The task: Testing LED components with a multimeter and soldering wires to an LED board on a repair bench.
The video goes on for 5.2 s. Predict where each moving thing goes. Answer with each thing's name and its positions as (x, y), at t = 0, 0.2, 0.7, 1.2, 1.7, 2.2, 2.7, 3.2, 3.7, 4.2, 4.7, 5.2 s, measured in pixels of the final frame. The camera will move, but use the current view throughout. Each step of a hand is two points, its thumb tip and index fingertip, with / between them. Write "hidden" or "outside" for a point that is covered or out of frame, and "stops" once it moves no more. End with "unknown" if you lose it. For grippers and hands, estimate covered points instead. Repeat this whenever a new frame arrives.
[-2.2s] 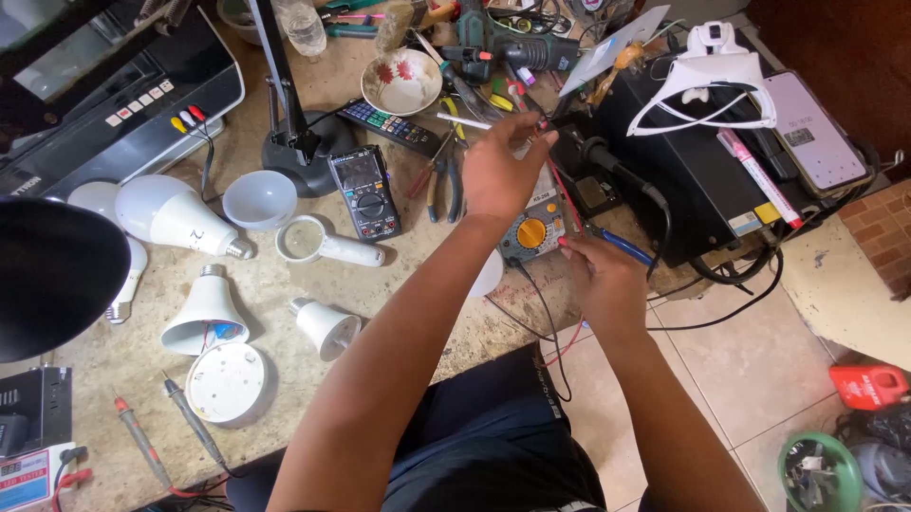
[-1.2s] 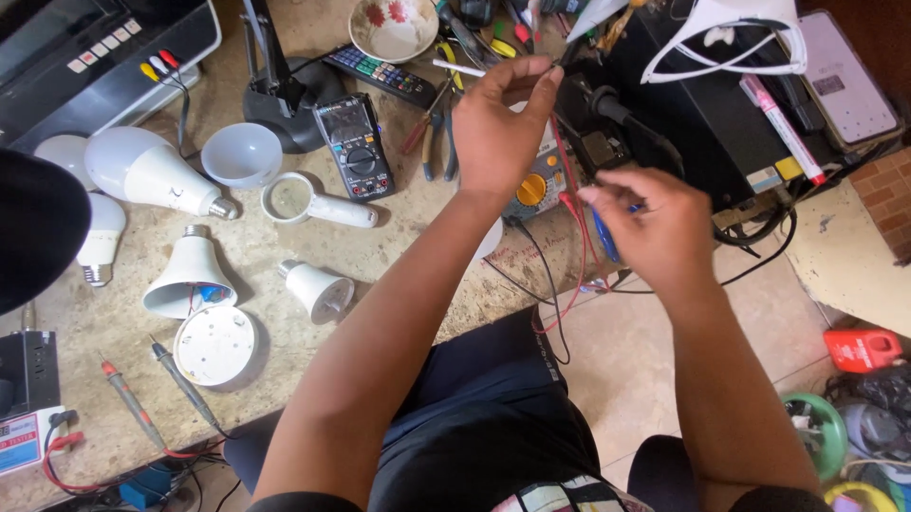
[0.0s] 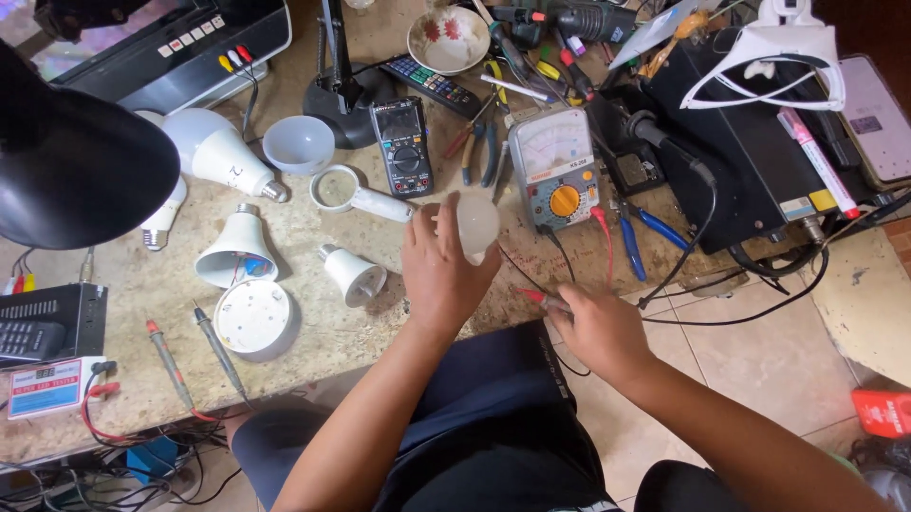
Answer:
small white LED bulb body: (353, 274) (353, 274) (353, 274) (353, 274) (343, 275) (343, 296) (330, 294) (327, 279) (327, 286) stops
frosted white bulb dome: (471, 225) (448, 224) (438, 225) stops
red-tipped multimeter probe: (552, 303) (557, 297) (730, 384) (529, 322) (385, 277) (369, 279) (350, 275) (370, 262) (374, 264) stops
black-tipped multimeter probe: hidden hidden hidden (304, 407) (303, 352) (260, 347) (240, 343) (243, 322) (235, 325) (238, 327) stops
left hand: (491, 246)/(455, 193) (474, 248)/(440, 194) (509, 243)/(512, 225) (322, 401)/(309, 367) (321, 330)/(318, 309) (283, 326)/(287, 306) (259, 319)/(265, 301) (262, 301)/(268, 284) (256, 301)/(262, 285) (263, 303)/(267, 285) stops
right hand: (551, 313)/(555, 293) (552, 306)/(553, 296) (687, 427)/(674, 415) (825, 423)/(792, 409) (363, 285)/(365, 267) (341, 280)/(340, 268) (320, 283)/(325, 265) (341, 261)/(337, 228) (328, 272)/(335, 261) (330, 275)/(337, 265) stops

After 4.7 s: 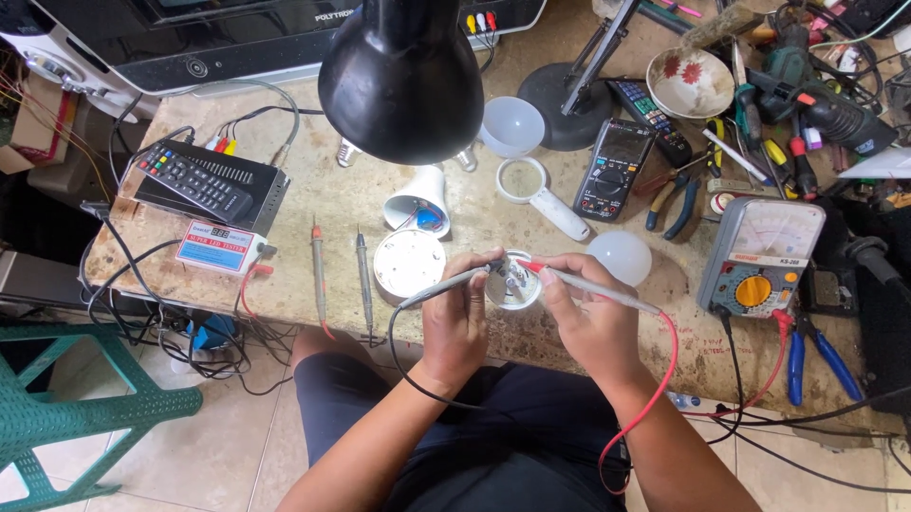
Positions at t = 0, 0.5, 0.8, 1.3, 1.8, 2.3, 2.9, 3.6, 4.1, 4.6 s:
red-tipped multimeter probe: (589, 286) (590, 287) (589, 287) (583, 289) (590, 292) (591, 290) (588, 289) (590, 296) (564, 322) (551, 333)
right hand: (545, 274)/(545, 265) (544, 275)/(545, 268) (546, 275)/(546, 267) (539, 276)/(541, 264) (548, 278)/(548, 264) (550, 277)/(551, 262) (548, 274)/(547, 265) (542, 278)/(543, 268) (523, 301)/(525, 294) (511, 314)/(515, 303)

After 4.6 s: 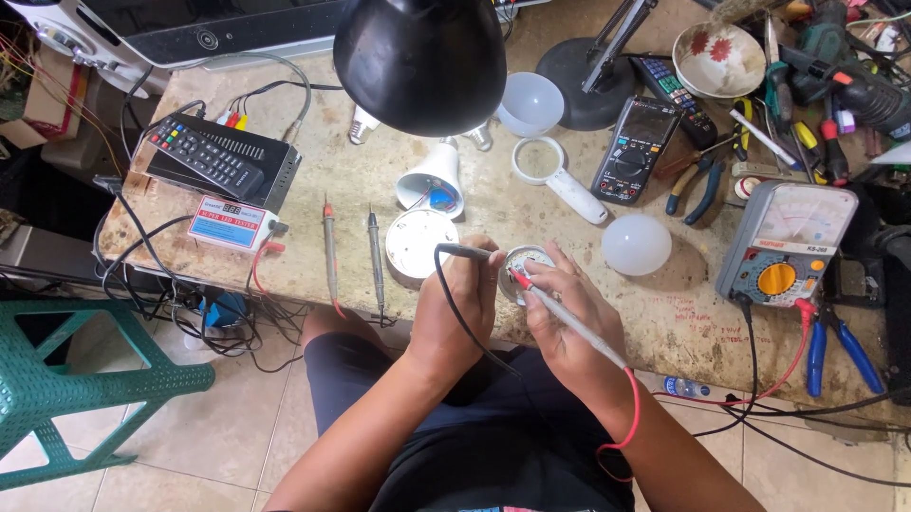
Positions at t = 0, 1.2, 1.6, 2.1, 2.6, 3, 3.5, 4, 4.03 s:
red-tipped multimeter probe: (567, 317) (566, 315) (595, 300) (601, 290) (604, 285) (603, 282) (597, 278) stops
black-tipped multimeter probe: (467, 252) (479, 248) (469, 259) (470, 260) (475, 267) (473, 266) (458, 264) stops
left hand: (498, 256)/(494, 249) (507, 252)/(501, 247) (507, 257)/(503, 251) (507, 258)/(504, 250) (513, 258)/(513, 252) (510, 259)/(510, 252) (493, 258)/(494, 248) stops
right hand: (526, 297)/(530, 286) (530, 291)/(528, 277) (552, 281)/(555, 267) (557, 274)/(559, 264) (563, 268)/(565, 259) (560, 266)/(560, 257) (549, 265)/(550, 255) stops

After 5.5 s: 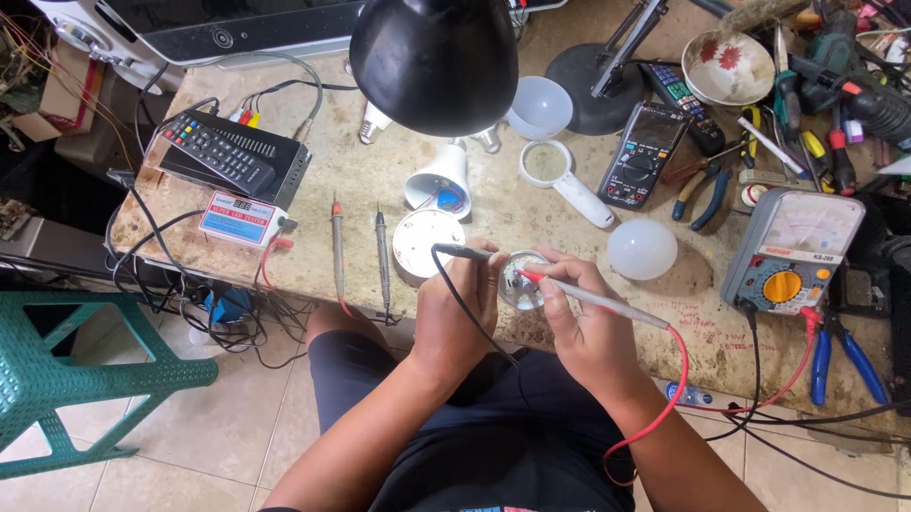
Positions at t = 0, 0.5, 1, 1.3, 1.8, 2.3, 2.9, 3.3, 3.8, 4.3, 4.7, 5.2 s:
red-tipped multimeter probe: (595, 299) (595, 299) (594, 299) (595, 300) (579, 310) (576, 312) (572, 314) (599, 296) (604, 288) stops
black-tipped multimeter probe: (464, 252) (473, 256) (476, 255) (477, 254) (484, 257) (486, 257) (487, 257) (473, 257) (469, 255) (473, 259) stops
left hand: (502, 259)/(494, 251) (504, 258)/(495, 250) (505, 259)/(496, 253) (505, 259)/(497, 255) (510, 258)/(500, 259) (512, 260)/(502, 262) (511, 259)/(503, 260) (505, 257)/(498, 251) (505, 254)/(501, 248) (512, 253)/(510, 251) (513, 255)/(513, 253) (501, 259)/(512, 277)
right hand: (544, 279)/(544, 277) (544, 281)/(544, 277) (544, 281)/(545, 277) (543, 283)/(544, 278) (536, 291)/(539, 281) (536, 291)/(540, 280) (534, 289)/(536, 276) (552, 278)/(556, 267) (559, 271)/(563, 259) (561, 271)/(566, 259) (564, 271)/(568, 260) (562, 270)/(558, 262)

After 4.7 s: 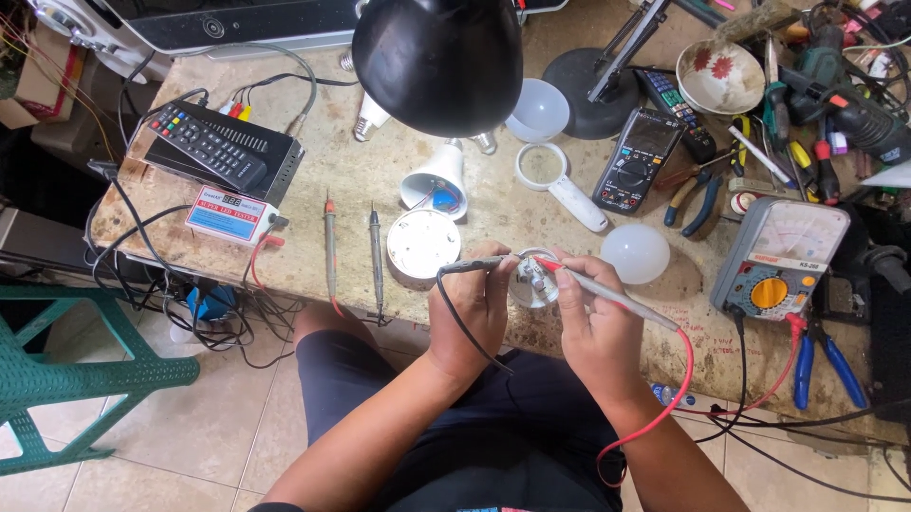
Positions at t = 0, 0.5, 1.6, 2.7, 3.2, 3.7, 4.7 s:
red-tipped multimeter probe: (608, 293) (602, 294) (589, 254) (604, 290) (615, 290) (605, 297) (591, 304)
black-tipped multimeter probe: (474, 265) (473, 265) (498, 244) (468, 263) (476, 267) (476, 255) (477, 244)
left hand: (513, 259)/(513, 256) (502, 263)/(511, 280) (520, 250)/(512, 245) (508, 256)/(511, 250) (514, 263)/(512, 257) (508, 264)/(503, 262) (510, 261)/(503, 268)
right hand: (563, 276)/(566, 265) (560, 275)/(556, 266) (567, 247)/(565, 242) (563, 271)/(562, 258) (570, 269)/(566, 265) (557, 283)/(552, 281) (543, 290)/(545, 285)

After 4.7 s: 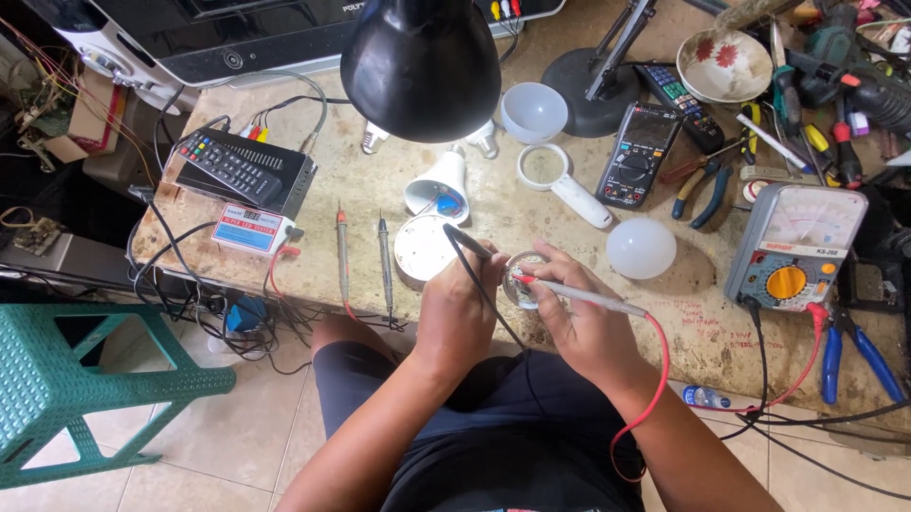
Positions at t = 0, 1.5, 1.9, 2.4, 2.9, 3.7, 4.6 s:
small white LED bulb body: (528, 280) (534, 274) (548, 283) (533, 261) (513, 236) (521, 233) (521, 233)
red-tipped multimeter probe: (582, 294) (589, 289) (588, 311) (580, 263) (555, 334) (692, 318) (702, 323)
black-tipped multimeter probe: (470, 242) (458, 246) (495, 289) (517, 314) (515, 323) (688, 293) (705, 301)
left hand: (502, 256)/(497, 264) (496, 255)/(498, 252) (529, 269)/(534, 253) (542, 302)/(544, 275) (517, 294)/(518, 268) (529, 279)/(513, 253) (541, 291)/(532, 265)
right hand: (534, 282)/(537, 278) (545, 279)/(545, 265) (564, 287)/(566, 257) (575, 304)/(562, 251) (533, 315)/(538, 295) (666, 308)/(672, 296) (680, 315)/(693, 295)

